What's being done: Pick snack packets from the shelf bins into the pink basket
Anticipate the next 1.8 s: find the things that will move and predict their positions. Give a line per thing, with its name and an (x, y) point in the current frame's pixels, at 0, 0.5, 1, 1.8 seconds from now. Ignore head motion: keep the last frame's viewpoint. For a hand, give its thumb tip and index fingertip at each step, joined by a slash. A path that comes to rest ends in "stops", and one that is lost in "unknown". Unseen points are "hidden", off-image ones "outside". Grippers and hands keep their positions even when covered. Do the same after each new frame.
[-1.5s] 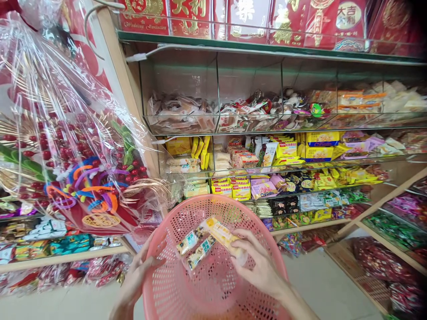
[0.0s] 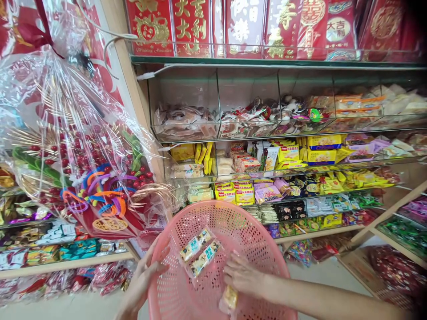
clear-wrapped yellow snack bar: (231, 293) (201, 280) (211, 270) hidden
right hand: (234, 286)/(225, 282) (208, 275)/(202, 272) (220, 263)/(212, 261) (226, 249)/(214, 222)

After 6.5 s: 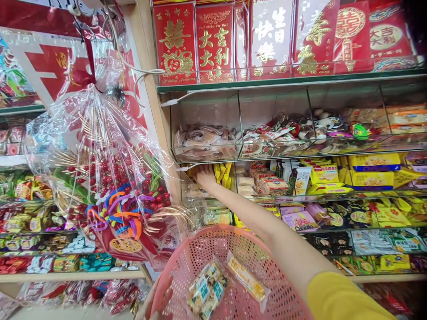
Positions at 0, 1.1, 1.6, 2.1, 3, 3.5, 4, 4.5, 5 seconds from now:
pink plastic basket: hidden hidden hidden (232, 290) outside outside outside outside outside
clear-wrapped yellow snack bar: (247, 279) (247, 279) (247, 279) (247, 279) (251, 292) (250, 267) (223, 275) (196, 283) (203, 282)
right hand: (193, 175)/(196, 171) (203, 182)/(199, 174) (211, 171)/(207, 169) (209, 176)/(206, 173) (262, 316)/(245, 279) (264, 289)/(246, 251) unknown

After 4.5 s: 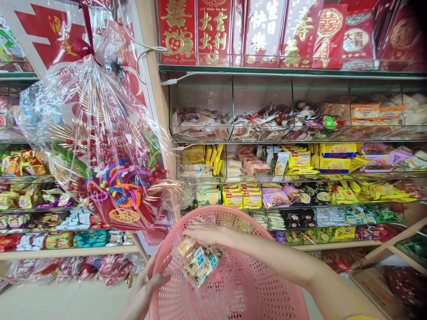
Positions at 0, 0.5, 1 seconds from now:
pink plastic basket: (225, 270) (228, 270) (263, 282)
clear-wrapped yellow snack bar: (188, 244) (194, 241) (227, 241)
left hand: (166, 272)/(166, 246) (168, 270)/(167, 243) (201, 269)/(203, 241)
right hand: (196, 240)/(185, 237) (203, 225)/(197, 217) (245, 208)/(249, 214)

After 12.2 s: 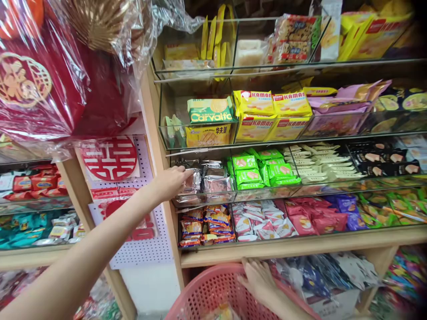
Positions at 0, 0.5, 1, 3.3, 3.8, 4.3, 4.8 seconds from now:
pink plastic basket: (234, 298) (231, 315) (236, 315) (235, 295) (246, 283) (248, 276) (241, 286)
silver foil snack packet: (189, 180) (191, 179) (204, 214) hidden hidden hidden hidden
left hand: (182, 182)/(190, 177) (190, 180)/(188, 180) (211, 218)/(212, 217) unknown
right hand: (243, 275)/(242, 259) (243, 277)/(242, 263) (244, 271)/(243, 258) (265, 279)/(263, 276) (259, 269)/(257, 270) (241, 237)/(240, 237) (218, 186)/(215, 176)

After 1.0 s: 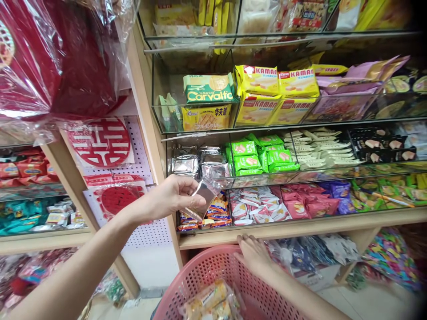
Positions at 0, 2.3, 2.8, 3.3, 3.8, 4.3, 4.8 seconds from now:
pink plastic basket: (230, 289) (230, 273) (240, 262) (242, 256) (236, 264) (230, 273) (228, 281)
right hand: (239, 252)/(238, 240) (258, 258)/(256, 255) (253, 250)/(251, 251) (238, 221)/(236, 222) (215, 173)/(212, 162) (215, 169)/(213, 162) unknown

